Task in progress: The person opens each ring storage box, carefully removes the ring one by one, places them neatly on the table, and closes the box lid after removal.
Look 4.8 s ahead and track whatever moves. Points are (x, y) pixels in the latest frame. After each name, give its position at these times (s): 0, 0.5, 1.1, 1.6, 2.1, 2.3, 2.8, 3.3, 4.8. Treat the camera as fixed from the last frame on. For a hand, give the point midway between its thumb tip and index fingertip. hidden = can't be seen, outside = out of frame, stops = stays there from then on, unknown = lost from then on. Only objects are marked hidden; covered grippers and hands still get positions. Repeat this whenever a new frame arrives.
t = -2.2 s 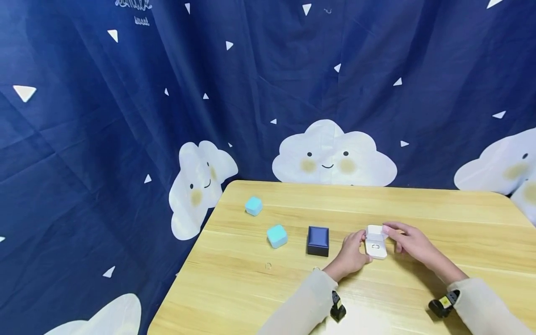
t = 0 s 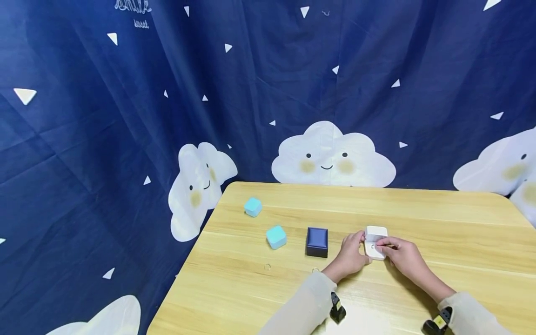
thin dark metal ring: (374, 248) (374, 247) (374, 246) (380, 252) (376, 263) (376, 272) (376, 277) stops
right hand: (379, 248) (378, 247) (378, 246) (382, 251) (380, 264) (379, 271) (377, 279) (377, 280) (384, 231)

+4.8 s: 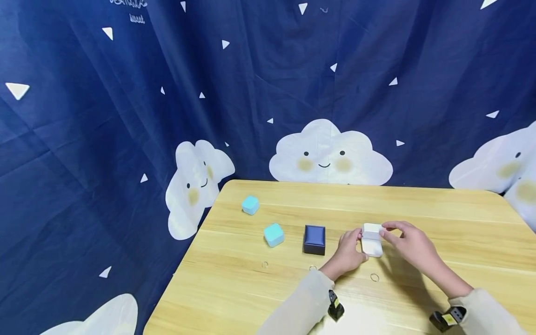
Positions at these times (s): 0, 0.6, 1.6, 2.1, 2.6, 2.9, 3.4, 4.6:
left hand: (367, 245) (367, 245) (367, 245) (367, 246) (366, 246) (367, 246) (367, 241) (341, 210)
right hand: (382, 228) (379, 223) (377, 231) (376, 236) (375, 242) (375, 244) (375, 240) (342, 199)

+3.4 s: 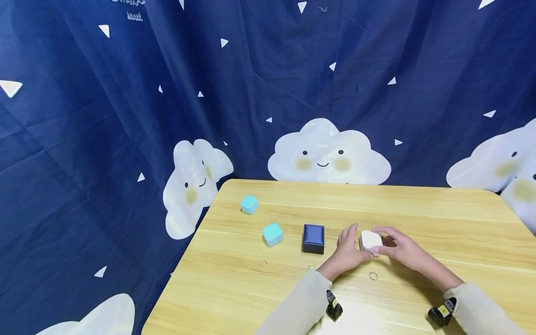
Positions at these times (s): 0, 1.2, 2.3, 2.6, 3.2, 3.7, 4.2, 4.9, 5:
left hand: (366, 240) (340, 209) (282, 222) (279, 221) (274, 213) (251, 204) (241, 205) stops
right hand: (373, 239) (341, 199) (325, 193) (325, 194) (317, 195) (290, 196) (267, 198) (253, 203) (254, 203)

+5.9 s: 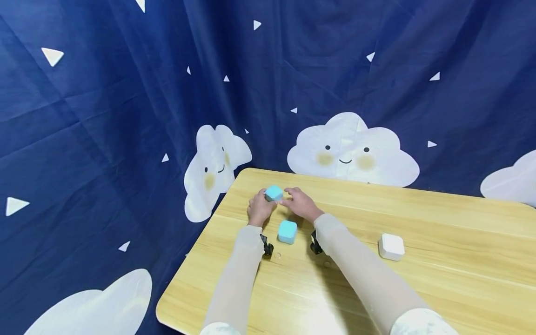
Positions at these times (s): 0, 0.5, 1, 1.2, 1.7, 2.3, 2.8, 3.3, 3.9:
light blue ring box: (274, 195) (282, 194) (286, 197) (288, 199) (291, 202) (299, 202) (306, 203) (320, 204) (337, 205)
left hand: (271, 196) (278, 196) (282, 198) (283, 199) (289, 202) (295, 203) (301, 204) (315, 204) (331, 205)
right hand: (281, 195) (288, 192) (289, 196) (291, 198) (296, 202) (303, 204) (310, 205) (323, 205) (340, 207)

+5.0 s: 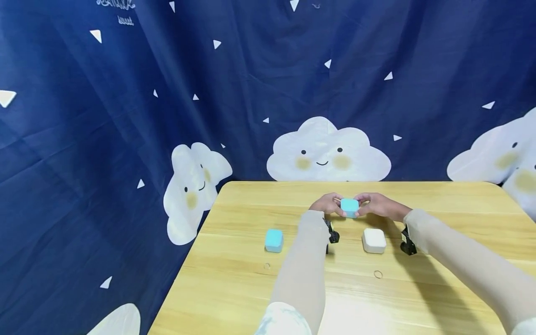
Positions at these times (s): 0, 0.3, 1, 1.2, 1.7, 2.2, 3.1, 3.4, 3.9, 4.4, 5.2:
light blue ring box: (349, 207) (359, 209) (386, 214) (393, 216) (408, 220) (419, 225) (436, 235) (438, 237) (441, 242) stops
left hand: (345, 207) (355, 209) (381, 213) (389, 215) (403, 219) (414, 224) (430, 236) (434, 239) (437, 245) stops
right hand: (354, 209) (364, 210) (391, 215) (399, 216) (414, 219) (427, 223) (445, 234) (448, 237) (450, 242) (449, 245) (446, 244)

